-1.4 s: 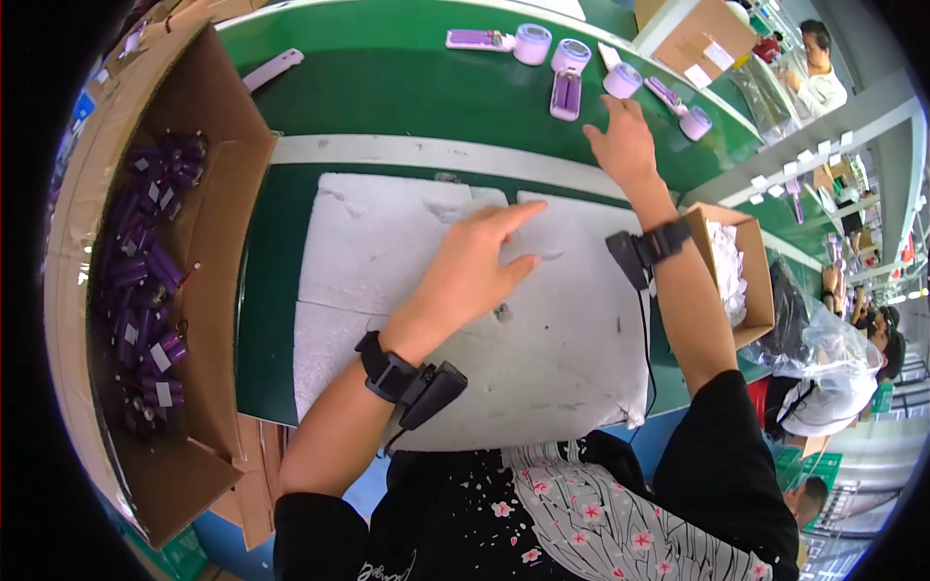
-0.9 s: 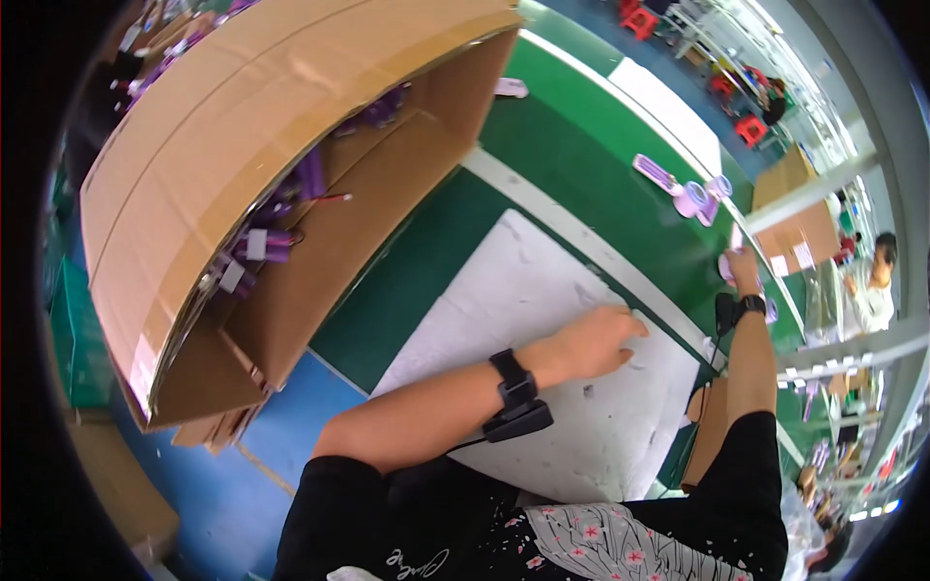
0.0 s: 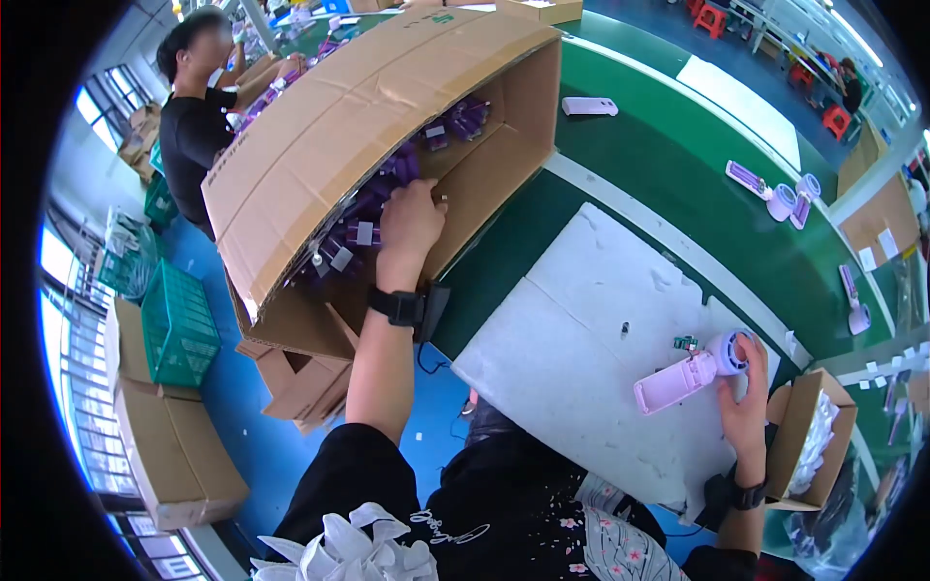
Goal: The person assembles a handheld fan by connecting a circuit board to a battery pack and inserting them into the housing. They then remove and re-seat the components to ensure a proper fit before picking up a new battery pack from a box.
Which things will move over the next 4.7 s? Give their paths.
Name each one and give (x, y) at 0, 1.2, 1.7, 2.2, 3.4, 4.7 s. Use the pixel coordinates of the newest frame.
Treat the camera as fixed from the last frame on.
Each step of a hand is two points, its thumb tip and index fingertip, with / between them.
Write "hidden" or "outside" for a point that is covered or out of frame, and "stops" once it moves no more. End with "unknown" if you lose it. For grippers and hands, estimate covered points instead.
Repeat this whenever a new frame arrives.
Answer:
purple battery pack: (411, 192) (711, 393) (707, 411) (709, 416) (702, 414) (703, 411)
small green circuit board: (684, 343) (660, 351) (674, 362) (686, 376) (683, 382) (685, 369)
left hand: (440, 200)/(433, 186) (663, 384)/(681, 347) (667, 373)/(682, 362) (678, 385)/(691, 373) (671, 386)/(686, 387) (685, 378)/(686, 377)
right hand: (730, 387)/(740, 338) (688, 383)/(713, 373) (692, 389)/(711, 382) (690, 397)/(705, 387) (687, 403)/(704, 389) (676, 408)/(694, 390)

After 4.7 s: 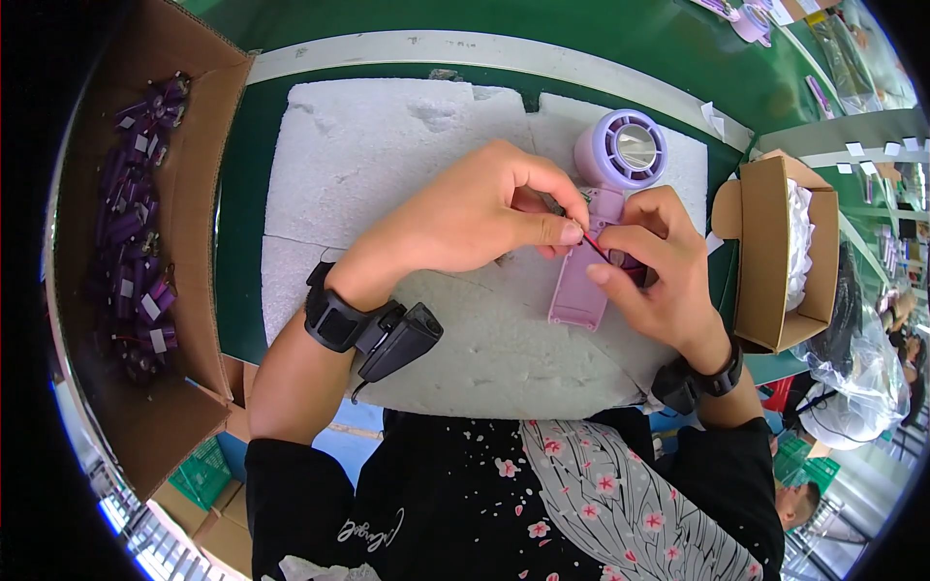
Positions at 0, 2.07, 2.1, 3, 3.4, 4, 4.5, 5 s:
purple battery pack: (628, 263) hidden hidden (655, 261) (658, 254) (653, 255) stops
small green circuit board: (570, 221) (587, 218) (588, 218) (607, 225) (611, 217) (613, 216) (609, 208) (605, 220)
left hand: (574, 235)/(579, 229) (580, 253)/(595, 209) (579, 253)/(595, 210) (570, 240)/(615, 204) (570, 232)/(606, 200) (569, 238)/(598, 206) (576, 237)/(608, 193) (573, 234)/(617, 194)

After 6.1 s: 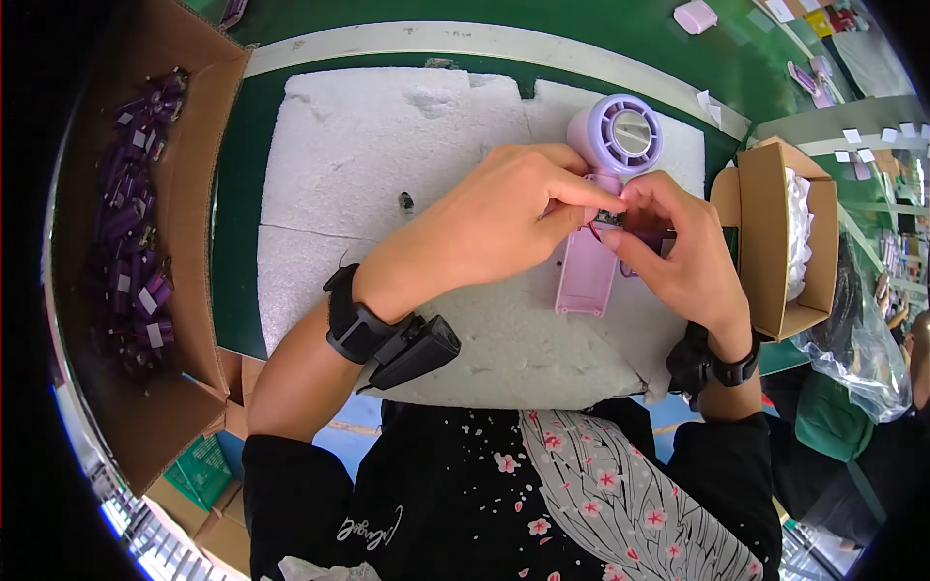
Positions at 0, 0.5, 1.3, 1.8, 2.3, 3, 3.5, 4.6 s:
lilac handheld fan housing: (600, 203) (600, 203) (600, 203) (600, 203) (600, 203) (600, 203) (600, 203) (599, 179)
purple battery pack: (645, 247) (631, 230) (620, 231) (633, 225) (646, 222) (650, 273) (647, 277) (594, 246)
small green circuit board: (606, 219) (582, 185) (573, 190) (588, 187) (599, 188) (589, 193) (591, 195) (601, 193)
white adhesive backing paper: hidden (649, 229) (635, 229) (651, 224) (824, 221) hidden hidden hidden
left hand: (573, 214)/(617, 202) (557, 204)/(600, 176) (558, 209)/(591, 183) (574, 202)/(603, 172) (581, 202)/(614, 172) (573, 210)/(604, 177) (570, 210)/(603, 177) (581, 194)/(615, 172)
right hand: (610, 236)/(624, 207) (655, 243)/(660, 233) (645, 251)/(651, 244) (657, 247)/(663, 238) (811, 236)/(821, 203) (663, 313)/(630, 194) (655, 338)/(631, 205) (603, 287)/(618, 256)

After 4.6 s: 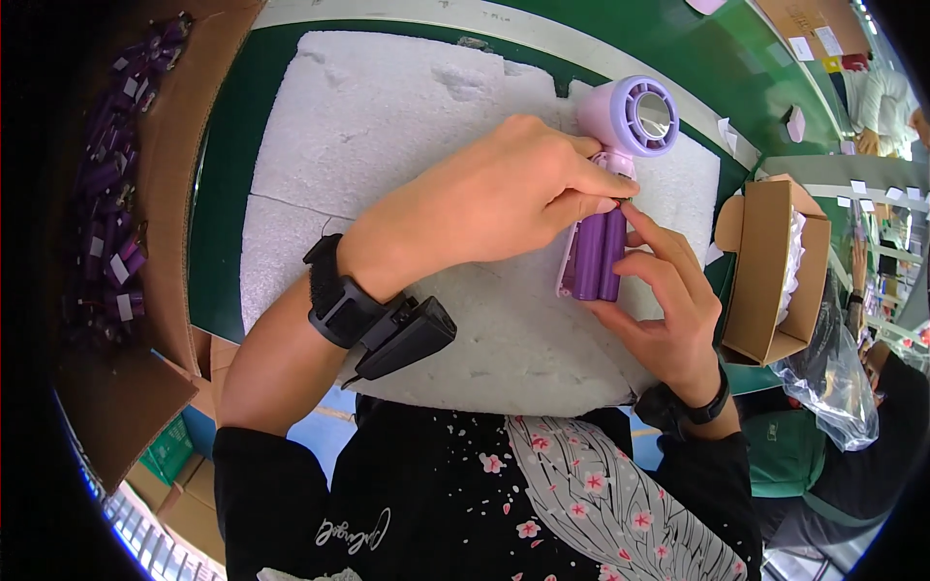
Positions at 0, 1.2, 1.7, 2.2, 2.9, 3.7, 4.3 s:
lilac handheld fan housing: (610, 186) (613, 180) (597, 170) (608, 174) (639, 184) outside outside
purple battery pack: (599, 253) (601, 243) (579, 229) (590, 232) (625, 248) outside outside
small green circuit board: (610, 200) (613, 187) (588, 174) (605, 183) (638, 196) outside outside
left hand: (595, 200)/(631, 183) (587, 241)/(622, 182) (582, 234)/(608, 173) (589, 238)/(619, 179) (619, 234)/(646, 183) (204, 36)/(185, 30) (125, 84)/(123, 76)
right hand: (598, 294)/(622, 266) (589, 294)/(635, 264) (572, 283)/(608, 223) (609, 266)/(618, 222) (615, 279)/(628, 212) (613, 191)/(617, 183) (590, 194)/(594, 181)

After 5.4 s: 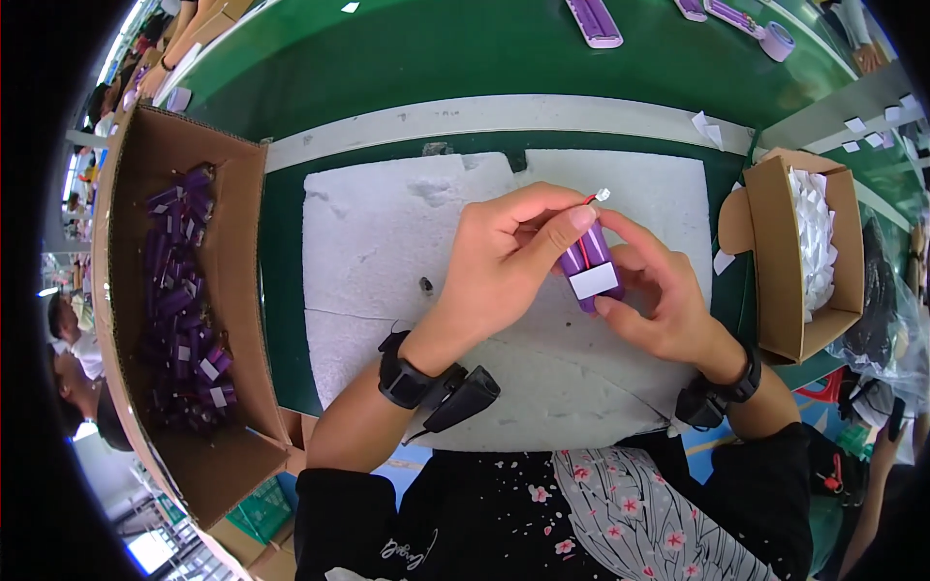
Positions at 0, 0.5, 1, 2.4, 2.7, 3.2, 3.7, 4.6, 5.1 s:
purple battery pack: (589, 264) (596, 262) (584, 279) (574, 289) (535, 278) (555, 281) (546, 266) (599, 263) (571, 269)
white adhesive backing paper: (593, 280) (606, 281) (594, 297) hidden hidden hidden (584, 250) hidden hidden
left hand: (584, 213)/(594, 213) (577, 204)/(583, 204) (567, 208)/(576, 219) (590, 253)/(583, 253) (559, 243)/(553, 244) (583, 254)/(575, 251) (528, 210)/(543, 227) (585, 217)/(606, 223) (555, 213)/(572, 212)
right hand: (605, 306)/(594, 209) (616, 304)/(615, 201) (598, 318)/(599, 211) (577, 322)/(579, 314) (555, 311)/(556, 302) (568, 310)/(564, 300) (608, 274)/(609, 279) (601, 303)/(618, 213) (570, 311)/(578, 223)

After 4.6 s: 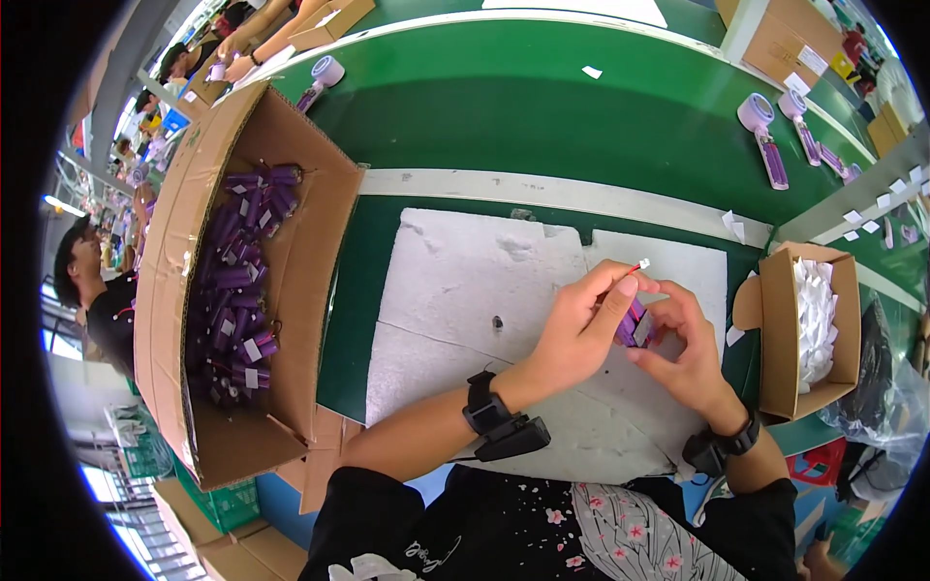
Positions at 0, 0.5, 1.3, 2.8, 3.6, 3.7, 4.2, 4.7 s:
purple battery pack: (632, 322) (610, 324) (608, 312) (641, 294) (642, 297) stops
left hand: (628, 281)/(643, 289) (606, 275)/(617, 277) (582, 258)/(598, 266) (607, 270)/(624, 259) (609, 275)/(628, 263) (608, 275)/(628, 262) (610, 276)/(626, 262) (634, 288)/(637, 252)
right hand: (627, 358)/(651, 284) (602, 360)/(620, 287) (616, 346)/(617, 281) (663, 307)/(668, 270) (663, 314)/(660, 277) (663, 315)/(661, 278) (637, 329)/(648, 281) (634, 336)/(643, 286)

